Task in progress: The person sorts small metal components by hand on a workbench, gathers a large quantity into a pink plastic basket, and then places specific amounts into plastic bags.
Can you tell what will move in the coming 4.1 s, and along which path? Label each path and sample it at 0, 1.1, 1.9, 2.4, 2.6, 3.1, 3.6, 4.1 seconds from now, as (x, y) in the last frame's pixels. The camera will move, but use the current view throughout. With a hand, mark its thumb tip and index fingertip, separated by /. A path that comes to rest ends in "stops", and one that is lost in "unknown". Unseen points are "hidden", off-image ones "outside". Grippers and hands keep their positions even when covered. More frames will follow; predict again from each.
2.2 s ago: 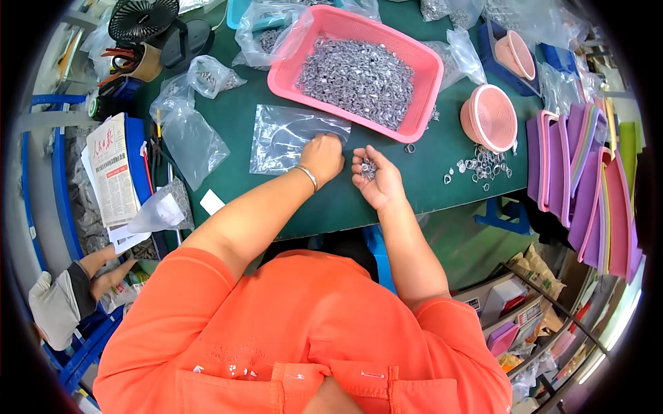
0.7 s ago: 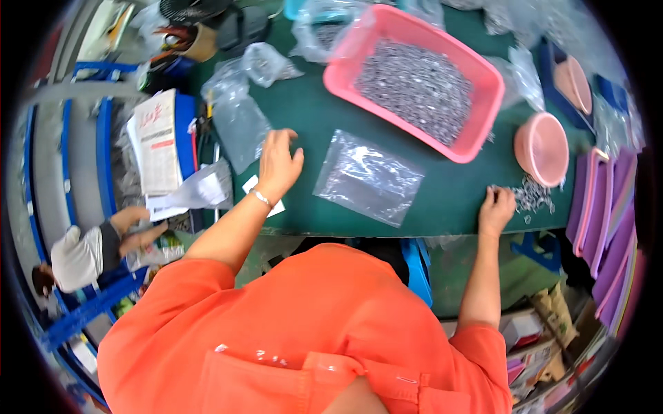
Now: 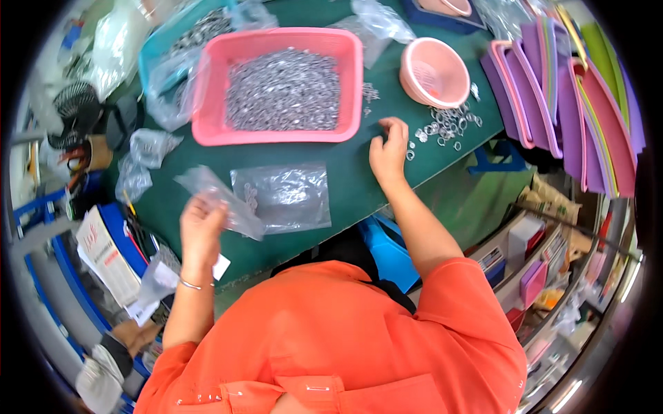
clear flat zip bag: (283, 198) (283, 198) (283, 198) (283, 198) (283, 198) (288, 187) (282, 100) (333, 77)
translucent plastic bag: (220, 202) (300, 171) (304, 173) (294, 175) (267, 195) (293, 193) (277, 106) (335, 81)
left hand: (220, 204)/(215, 190) (341, 178)/(326, 161) (324, 177)/(323, 161) (261, 200)/(258, 164) (227, 235)/(209, 175) (256, 202)/(231, 190) (241, 160)/(250, 157) (250, 125)/(253, 124)
right hand: (382, 139)/(383, 124) (343, 168)/(341, 167) (375, 104)/(377, 101) (341, 195)/(340, 191) (320, 207)/(323, 201) (319, 181)/(342, 182) (310, 77)/(306, 76) (387, 87)/(379, 89)

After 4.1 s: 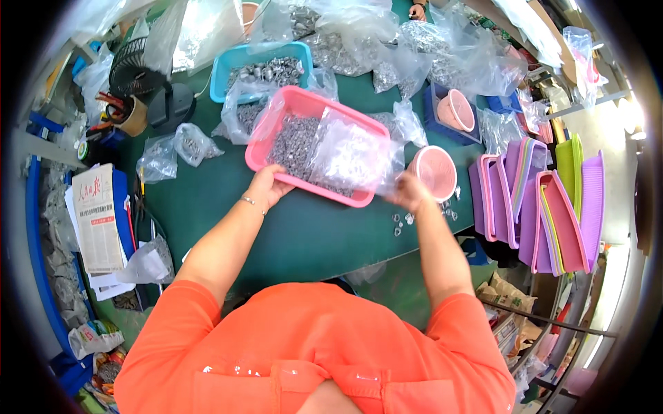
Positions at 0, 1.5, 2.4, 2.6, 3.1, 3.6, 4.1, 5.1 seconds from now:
pink rectangular basket of metal parts: (316, 147) (417, 43) (396, 5) hidden hidden hidden hidden hidden
clear flat zip bag: (356, 154) (454, 46) (418, 5) hidden hidden hidden hidden hidden
translucent plastic bag: (356, 157) (454, 47) (418, 5) hidden hidden hidden hidden hidden
open plastic bag of metal parts: (402, 124) (402, 124) (402, 124) (402, 124) (406, 82) (382, 88) stops
small plastic bag of metal pieces: (323, 85) (323, 85) (323, 85) (323, 85) (323, 85) (332, 78) (342, 73) (342, 73)
large plastic bag of tiny metal parts: (245, 114) (245, 114) (245, 114) (245, 114) (245, 114) (245, 114) (261, 112) (334, 110)
small silver metal piece: hidden (365, 127) (365, 127) (365, 127) (365, 127) (365, 127) (362, 152) (379, 155)
left hand: (283, 167)/(284, 168) (399, 21)/(395, 25) (333, 47)/(335, 50) (264, 62)/(267, 59) (306, 98)/(304, 97) (329, 89)/(330, 87) (261, 115)/(252, 84) (378, 150)/(371, 143)
right hand: (395, 174)/(388, 173) (468, 71)/(464, 66) (444, 15)/(440, 17) (431, 52)/(427, 52) (420, 76)/(412, 72) (393, 105)/(391, 98) (363, 157)/(360, 151) (379, 160)/(384, 148)

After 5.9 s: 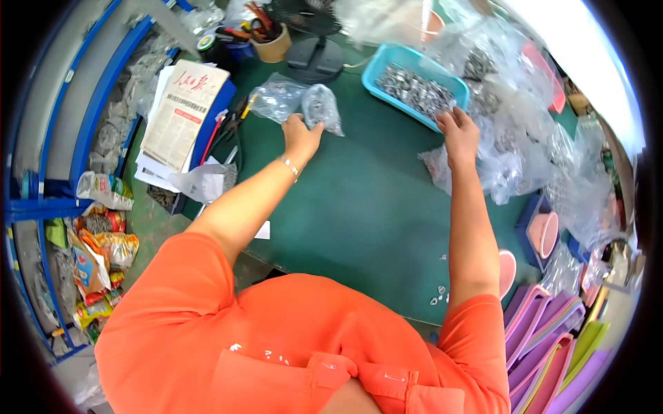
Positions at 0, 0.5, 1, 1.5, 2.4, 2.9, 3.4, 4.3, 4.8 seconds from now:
small open bag of metal rings: (322, 109) (327, 175) (345, 196) (396, 242) (471, 204) stops
small nearly empty clear bag: (276, 98) (276, 98) (276, 98) (276, 98) (288, 99) (474, 227) (573, 150) hidden hidden
left hand: (319, 124)/(302, 115) (321, 166)/(326, 166) (316, 187)/(311, 188) (390, 223)/(392, 213) (268, 109)/(266, 106) (434, 189)/(449, 178) (333, 177)/(336, 169) (314, 189)/(315, 179) (193, 203)/(176, 193)
right hand: (445, 112)/(444, 109) (340, 165)/(337, 170) (370, 209)/(378, 216) (419, 247)/(419, 247) (431, 218)/(435, 209) (462, 205)/(467, 188) (577, 155)/(575, 160) (553, 150)/(552, 147) (529, 223)/(528, 216)

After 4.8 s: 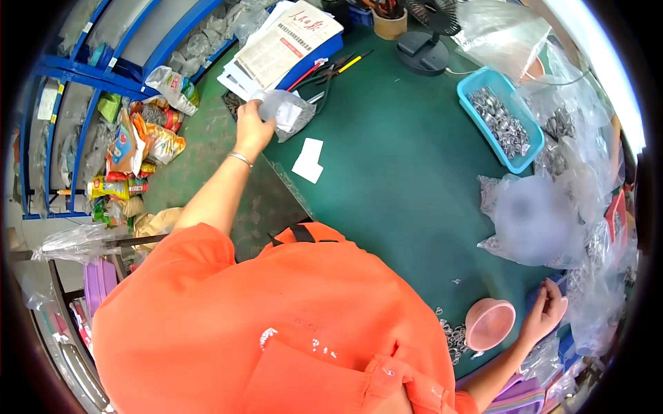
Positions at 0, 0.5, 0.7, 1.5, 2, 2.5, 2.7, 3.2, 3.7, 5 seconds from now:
bag of metal rings with white label: (287, 113) (288, 110) (304, 96) (382, 122) stops
white paper slip: (310, 154) (310, 154) (310, 154) (310, 150) (313, 148) (313, 160) (313, 161) (341, 176) (387, 211) (389, 245)
left hand: (269, 118)/(258, 102) (286, 90)/(278, 92) (299, 82)/(290, 83) (296, 165)/(304, 141) (303, 161)/(312, 136) (301, 158)/(307, 142) (305, 161)/(304, 148) (336, 178)/(339, 173) (379, 214)/(383, 209) (381, 232)/(396, 226)
right hand: (546, 292)/(548, 284) (445, 284)/(449, 278) (395, 290)/(399, 285) (448, 269)/(452, 269) (422, 316)/(423, 320) (431, 320)/(433, 323) (429, 302)/(433, 304) (428, 304)/(429, 305) (407, 244)/(412, 238) (451, 357)/(451, 360)

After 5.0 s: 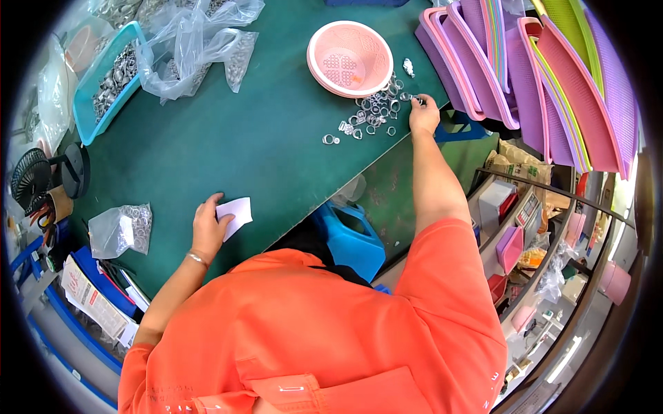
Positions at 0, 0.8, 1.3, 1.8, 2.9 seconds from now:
white paper slip: (234, 215) (235, 232) (141, 286) (141, 311) (141, 311)
few silver metal rings: (416, 99) (279, 166) (211, 209) (157, 278) (166, 213)
left hand: (230, 216)/(222, 199) (237, 214)/(235, 209) (152, 274)/(152, 271) (149, 286)/(148, 274) (154, 289)/(153, 285)
right hand: (413, 101)/(419, 99) (282, 163)/(283, 163) (214, 212)/(213, 206) (160, 280)/(161, 276) (161, 213)/(170, 214)

